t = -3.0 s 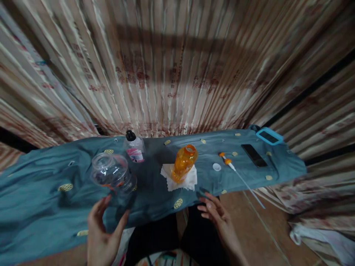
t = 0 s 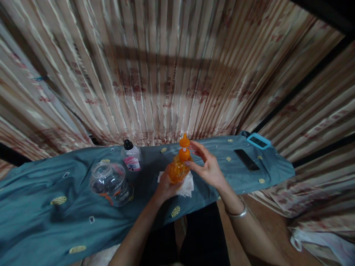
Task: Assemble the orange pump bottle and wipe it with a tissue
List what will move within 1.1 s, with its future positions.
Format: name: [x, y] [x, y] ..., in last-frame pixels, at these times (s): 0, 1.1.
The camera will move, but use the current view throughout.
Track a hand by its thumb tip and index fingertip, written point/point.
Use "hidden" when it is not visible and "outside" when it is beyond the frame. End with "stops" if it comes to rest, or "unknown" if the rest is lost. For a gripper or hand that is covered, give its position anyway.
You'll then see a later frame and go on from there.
right hand: [182, 162]/[186, 142] [179, 161]/[180, 154]

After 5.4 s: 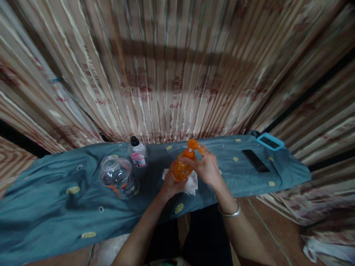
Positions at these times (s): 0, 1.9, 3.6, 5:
orange translucent bottle: [184, 166] [183, 165] hidden [179, 174]
white tissue: [185, 183] [185, 183] [179, 162] [179, 161]
right hand: [178, 153]/[185, 147] [202, 162]/[200, 156] [181, 163]/[188, 151] [174, 159]/[177, 153]

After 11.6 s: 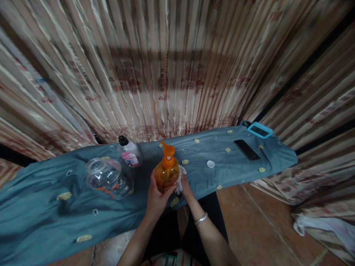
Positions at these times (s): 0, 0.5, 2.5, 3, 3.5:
orange translucent bottle: [167, 174] [166, 165] [171, 165] [169, 163] [170, 172]
orange pump head with tube: [168, 154] [163, 138] [173, 149] [170, 148] [173, 150]
white tissue: [181, 169] [181, 173] [185, 161] [177, 151] [166, 158]
left hand: [174, 184]/[158, 168] [176, 174]/[160, 162] [181, 174]/[170, 157] [179, 171]/[163, 155] [162, 168]/[166, 163]

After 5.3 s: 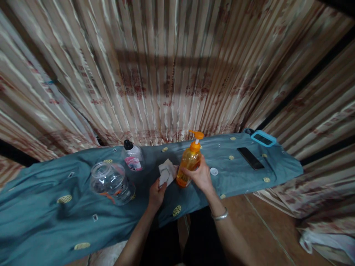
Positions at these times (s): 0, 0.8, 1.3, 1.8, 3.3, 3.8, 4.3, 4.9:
orange translucent bottle: [188, 166] [208, 141] stops
orange pump head with tube: [197, 140] [220, 123] stops
white tissue: [167, 173] [171, 187] [174, 198] [173, 185] [170, 186] stops
small pink-labeled bottle with black cap: [132, 157] [132, 157] [132, 157] [132, 157] [176, 174] [174, 174] stops
right hand: [180, 166]/[192, 153] [204, 140]/[216, 133] [182, 181]/[169, 184] [181, 175]/[184, 169] [172, 177]/[176, 174] [172, 176]/[179, 163] [163, 167]/[164, 163] [172, 168]/[175, 161]

